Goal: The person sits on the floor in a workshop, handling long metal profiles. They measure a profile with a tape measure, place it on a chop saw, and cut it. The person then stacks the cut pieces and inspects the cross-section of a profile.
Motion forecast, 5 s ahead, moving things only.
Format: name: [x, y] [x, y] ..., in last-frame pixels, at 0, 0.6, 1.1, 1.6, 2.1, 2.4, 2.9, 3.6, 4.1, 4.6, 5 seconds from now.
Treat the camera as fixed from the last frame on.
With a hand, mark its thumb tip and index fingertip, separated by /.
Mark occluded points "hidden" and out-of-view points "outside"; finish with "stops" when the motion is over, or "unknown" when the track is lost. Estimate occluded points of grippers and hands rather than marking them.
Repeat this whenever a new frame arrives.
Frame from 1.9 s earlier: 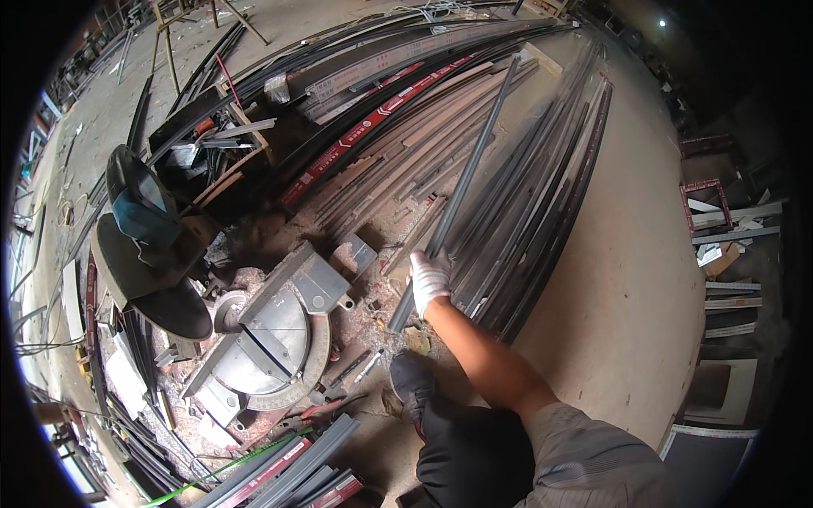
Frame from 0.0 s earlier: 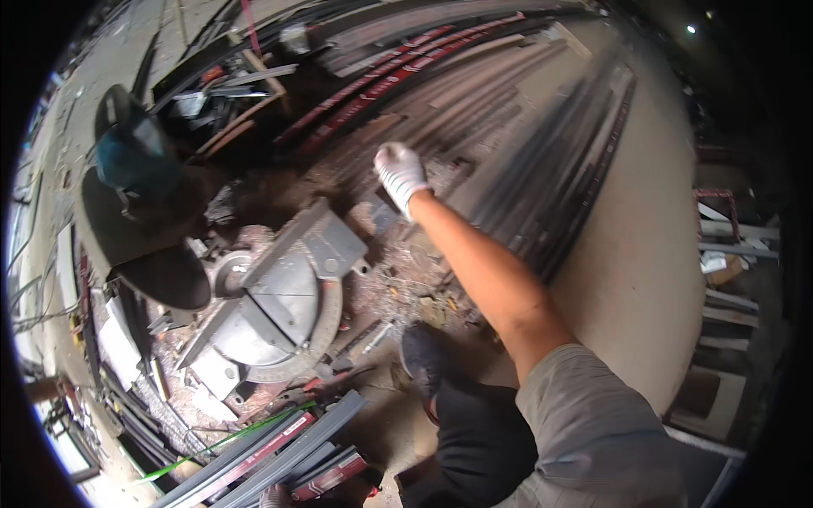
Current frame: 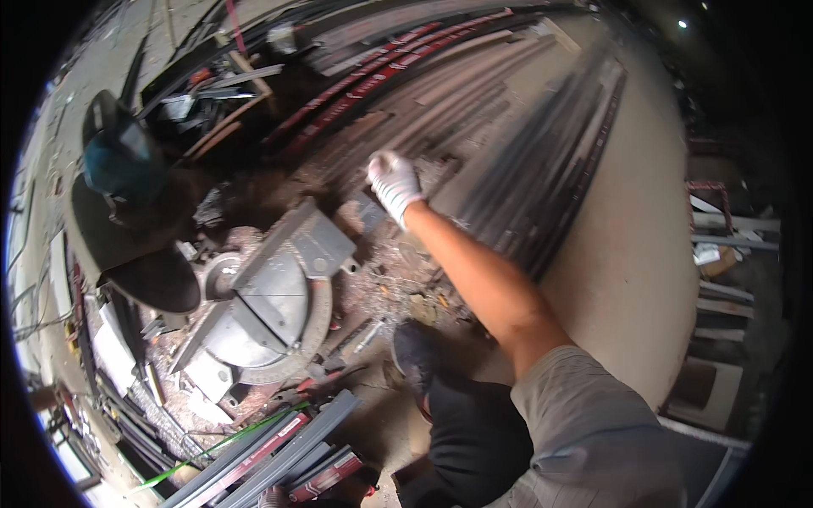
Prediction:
long grey metal profile with red film: [290, 451] [290, 451] [290, 451] [290, 451] [280, 453] [277, 456] [278, 454] [273, 450] [269, 451] [245, 447] [224, 440]
left hand: [286, 490]/[279, 484] [288, 490]/[274, 478] [295, 477]/[281, 468] [311, 476]/[285, 469] [288, 490]/[259, 488] [266, 504]/[262, 502] [246, 501]/[247, 488] [251, 492]/[253, 483] [251, 492]/[254, 484] [244, 505]/outside [212, 492]/[212, 496]
right hand: [376, 159]/[373, 160] [404, 350]/[402, 345] [444, 343]/[446, 342] [364, 446]/[332, 424] [355, 449]/[323, 435] [351, 445]/[318, 435] [339, 418]/[341, 401] [325, 420]/[327, 411] [328, 449]/[328, 439] [327, 432]/[313, 415] [309, 434]/[306, 421]

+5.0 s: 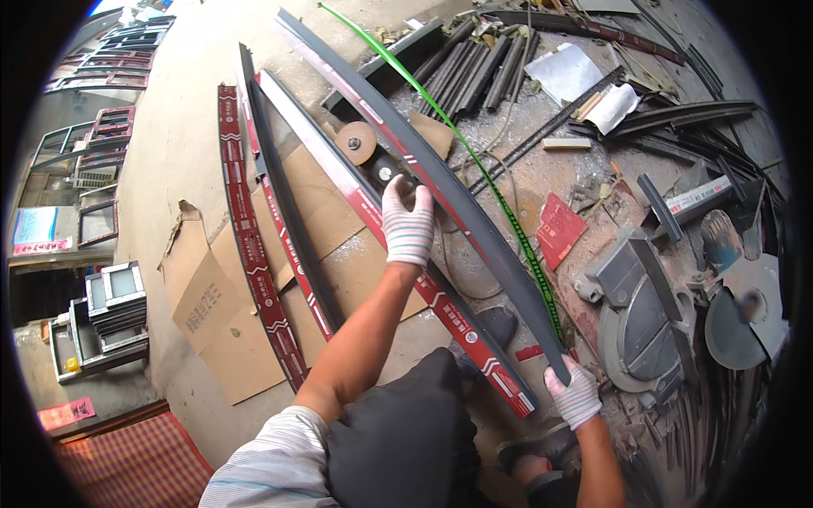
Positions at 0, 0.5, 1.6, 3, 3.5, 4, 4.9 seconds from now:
black tape measure with green blade: [559, 374] [559, 374] [553, 378] [565, 373] [566, 373] [572, 395] [634, 415]
long grey metal profile with red film: [445, 184] [491, 183] [402, 264] [412, 248] [405, 262] [391, 261] [379, 250]
left hand: [423, 187]/[403, 176] [454, 182]/[432, 182] [400, 193]/[405, 197] [416, 202]/[412, 201] [406, 195]/[405, 197] [387, 187]/[397, 192] [384, 174]/[395, 178]
right hand: [548, 371]/[554, 362] [576, 338]/[581, 329] [542, 377]/[572, 363] [547, 376]/[557, 359] [550, 373]/[576, 361] [549, 395]/[561, 390] [644, 410]/[639, 412]

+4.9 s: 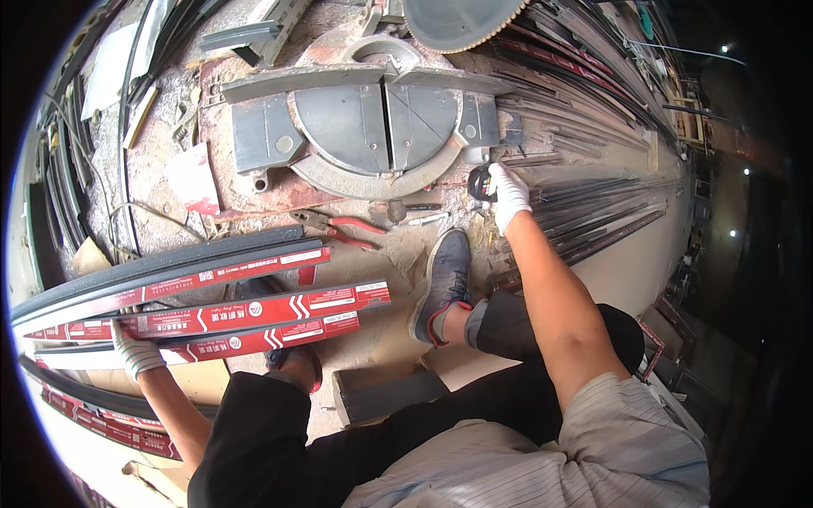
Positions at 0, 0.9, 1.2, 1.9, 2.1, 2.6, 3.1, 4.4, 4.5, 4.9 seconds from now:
black tape measure with green blade: [481, 184] [532, 149] [477, 203] [389, 261] [316, 309] stops
long grey metal profile with red film: [197, 319] [198, 330] [192, 316] [185, 305] [163, 315] [137, 287] [132, 241] [109, 279] stops
left hand: [111, 312]/[120, 299] [101, 319]/[111, 307] [100, 313]/[109, 302] [108, 312]/[115, 300] [106, 311]/[113, 302] [95, 321]/[108, 300] [120, 267]/[122, 282] [121, 284]/[121, 284] stops
right hand: [495, 162]/[494, 167] [540, 131]/[540, 138] [475, 181]/[474, 184] [415, 206]/[416, 195] [320, 301]/[303, 253] [296, 272]/[295, 245] [274, 248]/[284, 233] [280, 236]/[288, 233] [282, 236]/[287, 230] [273, 240]/[284, 237]

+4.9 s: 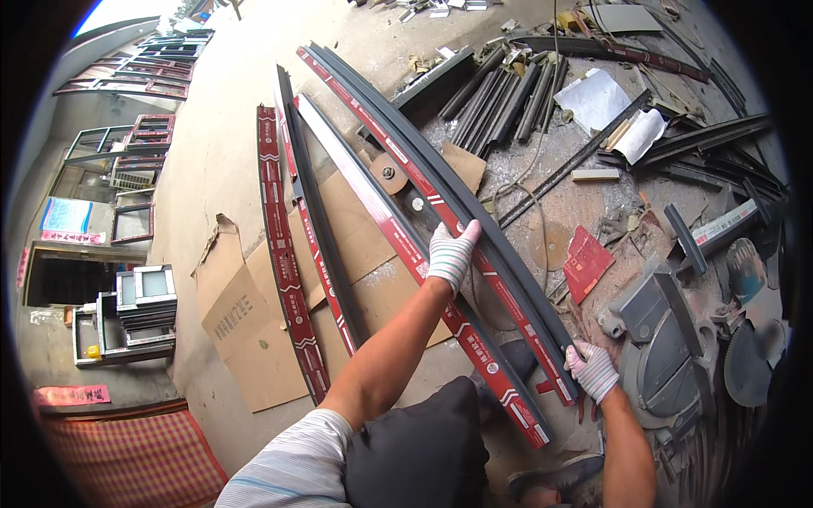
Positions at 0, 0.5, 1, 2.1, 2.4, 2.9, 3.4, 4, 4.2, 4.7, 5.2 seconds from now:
long grey metal profile with red film: [460, 203] [463, 194] [503, 212] [627, 168] [683, 51] [490, 146] [464, 187] [467, 193] [470, 193] [473, 196] [477, 208]
long grey metal profile with red film: [447, 216] [447, 216] [447, 216] [447, 216] [447, 216] [447, 216] [447, 216] [447, 216] [447, 216] [462, 209] [490, 229]
left hand: [477, 221]/[470, 216] [482, 219]/[473, 216] [476, 216]/[452, 172] [596, 138]/[601, 120] [667, 88]/[634, 72] [512, 146]/[529, 168] [486, 184]/[466, 192] [456, 177]/[417, 177] [458, 175]/[430, 185] [462, 174]/[442, 188] [463, 176]/[432, 190]
right hand: [566, 350]/[565, 353] [566, 342]/[563, 348] [579, 356]/[560, 372] unknown

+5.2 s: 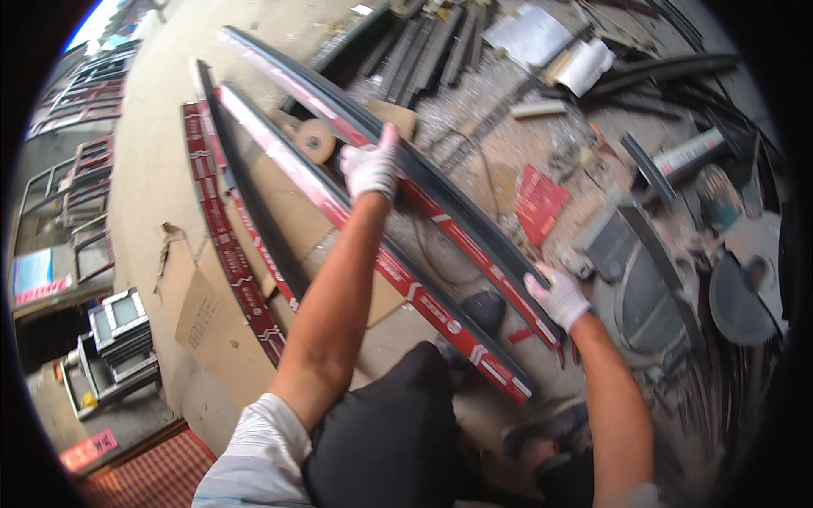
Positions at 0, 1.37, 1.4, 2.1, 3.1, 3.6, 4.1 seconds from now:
long grey metal profile with red film: [409, 163] [440, 196] [444, 196] [502, 229] outside outside outside
long grey metal profile with red film: [400, 182] [434, 217] [437, 216] [463, 254] hidden hidden outside
left hand: [388, 132]/[360, 153] [373, 129]/[367, 142] [372, 126]/[365, 138] [324, 105]/[351, 108] outside outside outside
right hand: [524, 279]/[530, 271] [513, 308]/[529, 274] [516, 308]/[531, 275] [618, 385]/[635, 355] outside outside outside

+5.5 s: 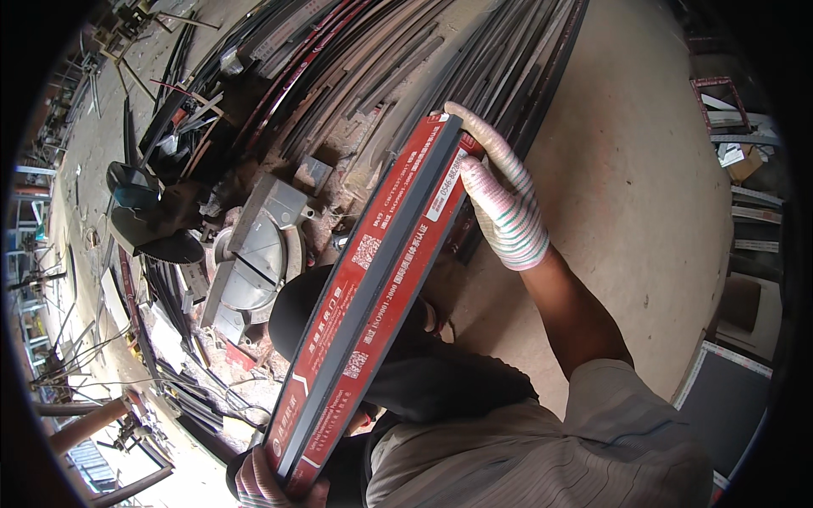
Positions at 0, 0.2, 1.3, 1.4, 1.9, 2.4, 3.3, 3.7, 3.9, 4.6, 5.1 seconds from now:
long grey metal profile with red film: [290, 409] [292, 410] [296, 406] [296, 406] [295, 407] [296, 402] [295, 402] [296, 394] [296, 392] [275, 418] [280, 414]
long grey metal profile with red film: [328, 425] [328, 427] [329, 422] [330, 422] [330, 423] [328, 420] [328, 420] [329, 412] [330, 410] [308, 435] [313, 428]
left hand: [322, 475]/[258, 448] [326, 476]/[257, 448] [312, 476]/[255, 450] [311, 476]/[255, 450] [308, 477]/[255, 451] [299, 478]/[250, 450] [302, 477]/[249, 447] [298, 478]/[248, 443] [300, 480]/[247, 444] [296, 477]/[247, 441] [290, 478]/[244, 444]
right hand: [465, 163]/[453, 109] [467, 163]/[455, 111] [471, 162]/[453, 123] [473, 160]/[456, 121] [474, 160]/[452, 121] [476, 160]/[452, 124] [476, 159]/[449, 123] [481, 159]/[455, 124] [482, 158]/[456, 123] [455, 220]/[464, 120] [394, 346]/[353, 264]

